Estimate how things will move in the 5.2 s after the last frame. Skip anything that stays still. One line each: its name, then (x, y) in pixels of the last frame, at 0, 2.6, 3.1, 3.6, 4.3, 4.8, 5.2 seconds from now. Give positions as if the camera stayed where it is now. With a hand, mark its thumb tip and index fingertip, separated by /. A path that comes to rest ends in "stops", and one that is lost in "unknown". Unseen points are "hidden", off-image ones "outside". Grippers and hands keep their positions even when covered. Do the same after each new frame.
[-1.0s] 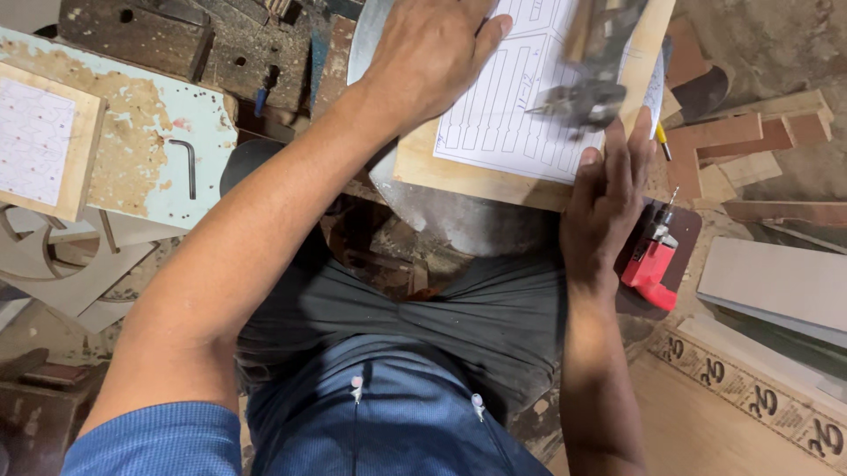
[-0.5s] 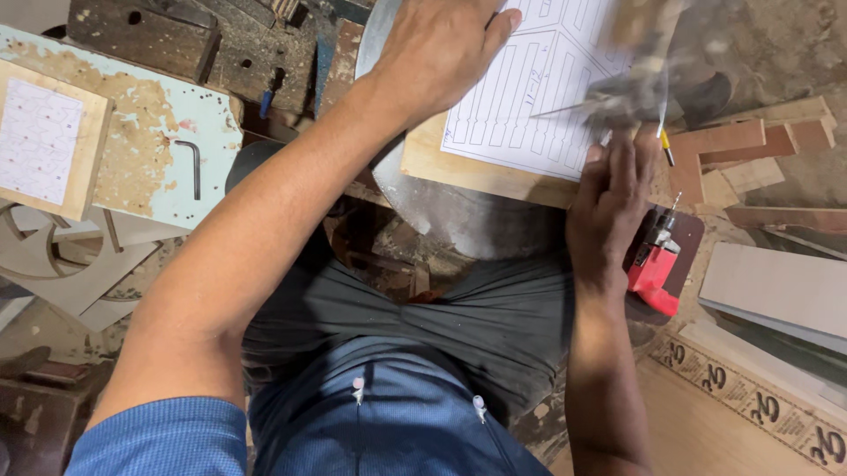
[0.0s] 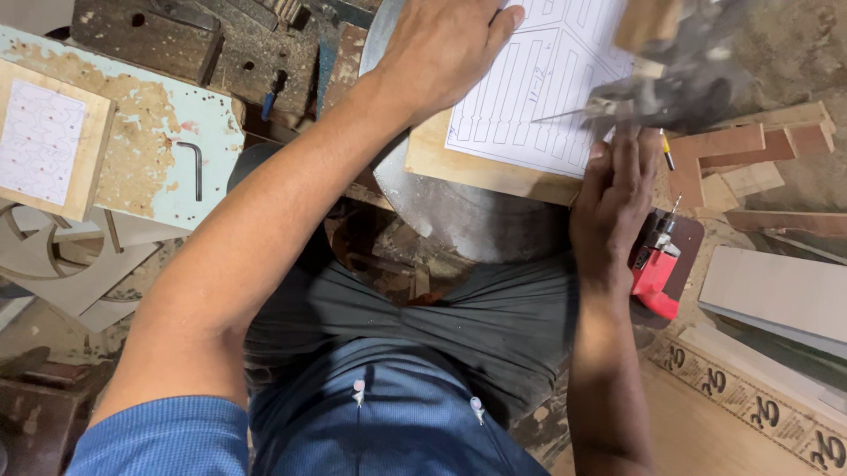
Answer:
large plywood board with slotted paper template: (560, 26) (530, 40) (453, 45) (447, 51) (451, 44) (442, 105) (478, 176)
right hand: (602, 147)/(621, 111) (516, 157)/(563, 119) (560, 156)/(584, 135) (565, 150)/(578, 133) (538, 144)/(574, 111) (562, 131)/(592, 79) (583, 100)/(590, 67)

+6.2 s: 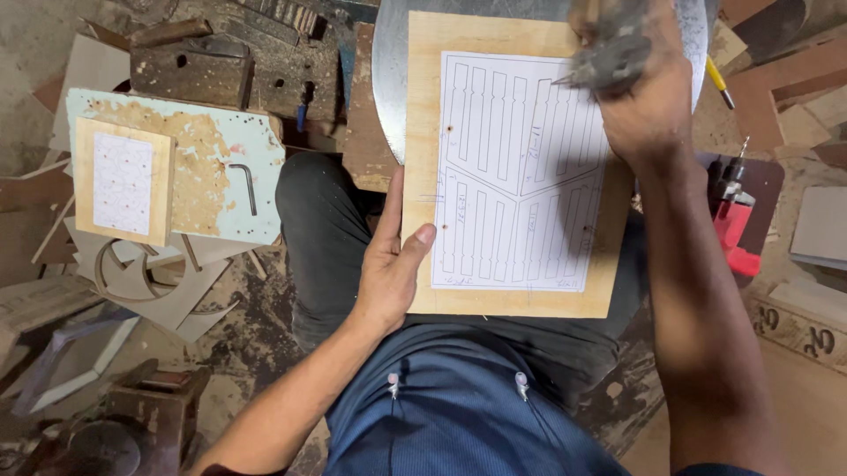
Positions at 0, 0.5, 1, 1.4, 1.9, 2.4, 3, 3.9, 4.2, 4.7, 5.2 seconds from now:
large plywood board with slotted paper template: (516, 185) (519, 184) (520, 179) (523, 175) (523, 172) (524, 163) (523, 157) (525, 148) (527, 144) (530, 141) (528, 135)
left hand: (432, 230)/(402, 173) (431, 227)/(403, 167) (431, 221)/(401, 161) (433, 218)/(403, 156) (435, 213)/(404, 150) (435, 206)/(402, 144) (432, 201)/(401, 137) (431, 193)/(400, 127) (433, 189)/(400, 124) (433, 186)/(403, 120) (433, 180)/(402, 115)
right hand: (583, 52)/outside (632, 38)/outside (664, 31)/outside (626, 36)/outside (670, 44)/outside (643, 62)/(612, 50) outside (638, 8)/(642, 14) outside outside outside

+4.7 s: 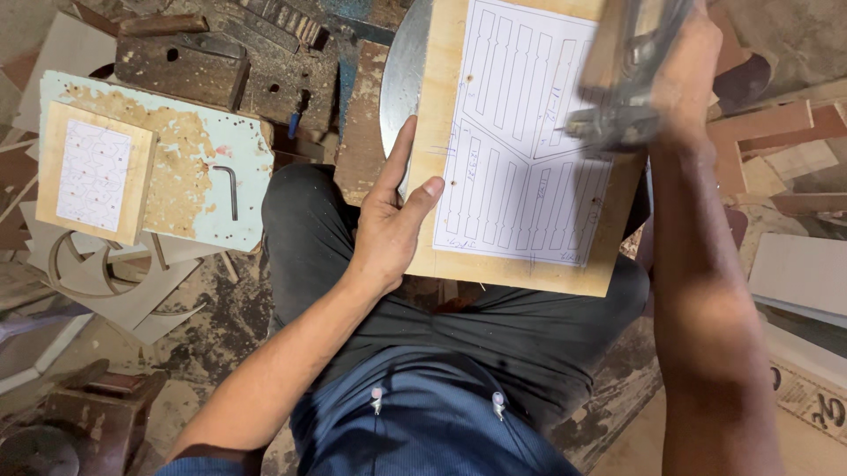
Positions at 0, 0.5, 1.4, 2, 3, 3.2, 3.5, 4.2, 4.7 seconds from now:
large plywood board with slotted paper template: (532, 149) (531, 144) (532, 138) (536, 122) (557, 96) (558, 85) (554, 83) (557, 81) (561, 82)
left hand: (440, 184)/(415, 119) (441, 178)/(414, 114) (440, 155)/(418, 88) (518, 219)/(507, 146) (519, 238)/(555, 153) (537, 222)/(569, 151) (527, 222)/(559, 156) (528, 228)/(557, 158) (538, 201)/(544, 151)
right hand: (657, 16)/(660, 15) (649, 20)/(652, 6) (667, 45)/(671, 22) (669, 81)/(707, 44) (681, 128)/(688, 103) (671, 81)/(672, 49) (670, 72)/(662, 61) (679, 78)/(671, 49) (681, 109)/(682, 79)

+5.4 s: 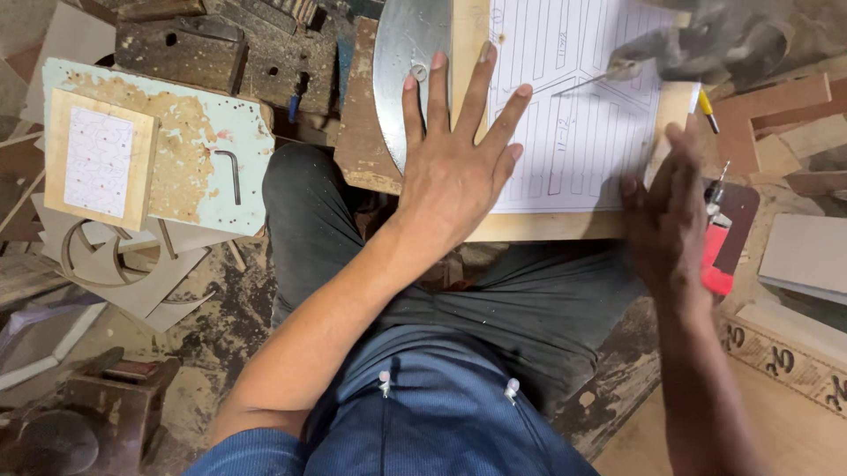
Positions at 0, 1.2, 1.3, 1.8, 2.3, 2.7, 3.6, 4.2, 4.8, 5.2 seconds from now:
large plywood board with slotted paper template: (577, 70) (589, 71) (590, 69) (590, 72) (588, 65) (583, 60) (587, 51) (592, 47) (593, 38) (592, 35)
left hand: (516, 151)/(521, 90) (526, 133)/(539, 76) (526, 131)/(540, 75) (524, 127)/(542, 71) (525, 121)/(540, 63) (521, 116)/(535, 60) (525, 106)/(540, 51) (530, 100)/(546, 42) (530, 90)/(545, 35) (530, 83)/(544, 27)
right hand: (631, 185)/(673, 145) (634, 180)/(668, 143) (632, 180)/(668, 142) (634, 177)/(669, 140) (633, 183)/(665, 146) (633, 167)/(665, 129) (637, 170)/(671, 130) (640, 161)/(675, 119) (643, 155)/(672, 121) (642, 150)/(670, 113)

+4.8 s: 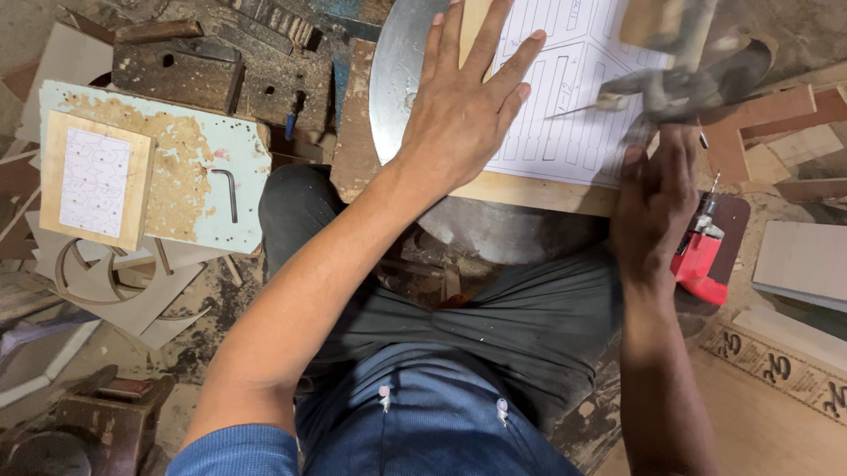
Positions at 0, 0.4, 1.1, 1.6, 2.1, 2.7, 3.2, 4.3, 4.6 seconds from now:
large plywood board with slotted paper template: (586, 40) (586, 37) (590, 26) (591, 23) (589, 20) (578, 24) (560, 43) (462, 53) (462, 50)
left hand: (527, 90)/(540, 37) (527, 83)/(539, 29) (526, 73)/(540, 17) (528, 67)/(541, 11) (529, 60)/(538, 7) (538, 59)/outside (528, 74)/(491, 5) (507, 223)/(544, 124) (506, 221)/(543, 122)
right hand: (637, 152)/(664, 119) (636, 148)/(662, 112) (643, 145)/(667, 107) (647, 141)/(664, 113) (645, 140)/(661, 93) (627, 137)/(657, 93) (545, 159)/(621, 115) (577, 148)/(610, 98) (578, 154)/(596, 126)

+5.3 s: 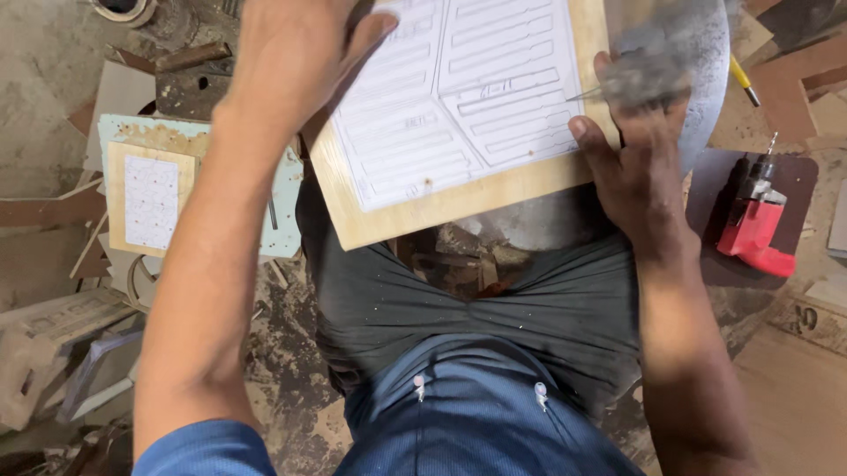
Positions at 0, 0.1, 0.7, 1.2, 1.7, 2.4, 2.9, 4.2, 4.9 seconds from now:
large plywood board with slotted paper template: (438, 95) (435, 119) (511, 196) (508, 187) (508, 185) (509, 177) (514, 175) (517, 160) (517, 154)
right hand: (572, 121)/(593, 79) (579, 115)/(594, 79) (596, 77)/(593, 41) (589, 78)/(586, 61) (591, 71)/(604, 18) (598, 67)/(609, 19) (600, 58)/(604, 23) (680, 40)/(643, 8) (652, 49)/outside

